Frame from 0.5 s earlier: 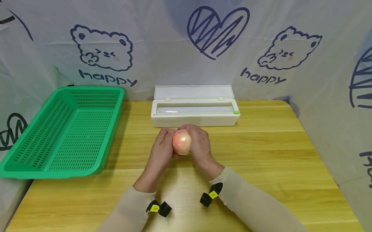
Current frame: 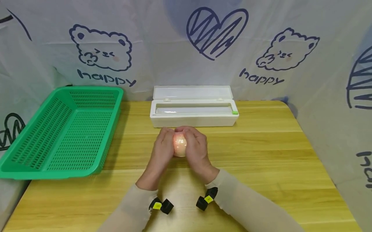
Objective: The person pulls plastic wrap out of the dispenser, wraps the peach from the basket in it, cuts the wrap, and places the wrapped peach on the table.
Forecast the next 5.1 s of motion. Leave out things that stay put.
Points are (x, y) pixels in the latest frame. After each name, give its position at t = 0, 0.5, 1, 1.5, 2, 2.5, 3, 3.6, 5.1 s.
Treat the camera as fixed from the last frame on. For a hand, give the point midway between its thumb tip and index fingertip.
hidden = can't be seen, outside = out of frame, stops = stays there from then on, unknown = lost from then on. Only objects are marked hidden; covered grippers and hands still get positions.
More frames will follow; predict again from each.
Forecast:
peach in clear plastic wrap: (180, 144) (180, 144) (181, 142) (181, 142) (182, 145) (183, 145) (188, 136) (183, 143) (183, 141)
left hand: (173, 132) (174, 129) (176, 126) (175, 130) (179, 130) (175, 128) (180, 127) (178, 129) (177, 126)
right hand: (179, 129) (179, 129) (181, 126) (183, 124) (183, 131) (182, 129) (192, 122) (180, 126) (182, 126)

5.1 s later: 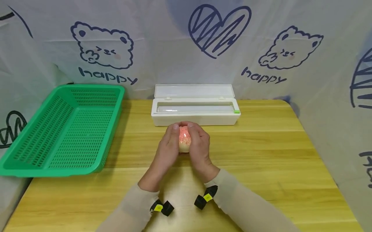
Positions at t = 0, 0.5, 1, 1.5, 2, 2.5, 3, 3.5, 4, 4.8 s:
peach in clear plastic wrap: (184, 139) (186, 140) (187, 142) (186, 146) (188, 144) (186, 144) (186, 145) (184, 147) (187, 138) (191, 142)
left hand: (178, 124) (178, 129) (180, 129) (185, 134) (183, 133) (178, 133) (180, 133) (183, 133) (183, 131) (187, 139)
right hand: (184, 124) (185, 123) (187, 129) (184, 132) (185, 127) (182, 128) (182, 129) (181, 132) (187, 124) (190, 141)

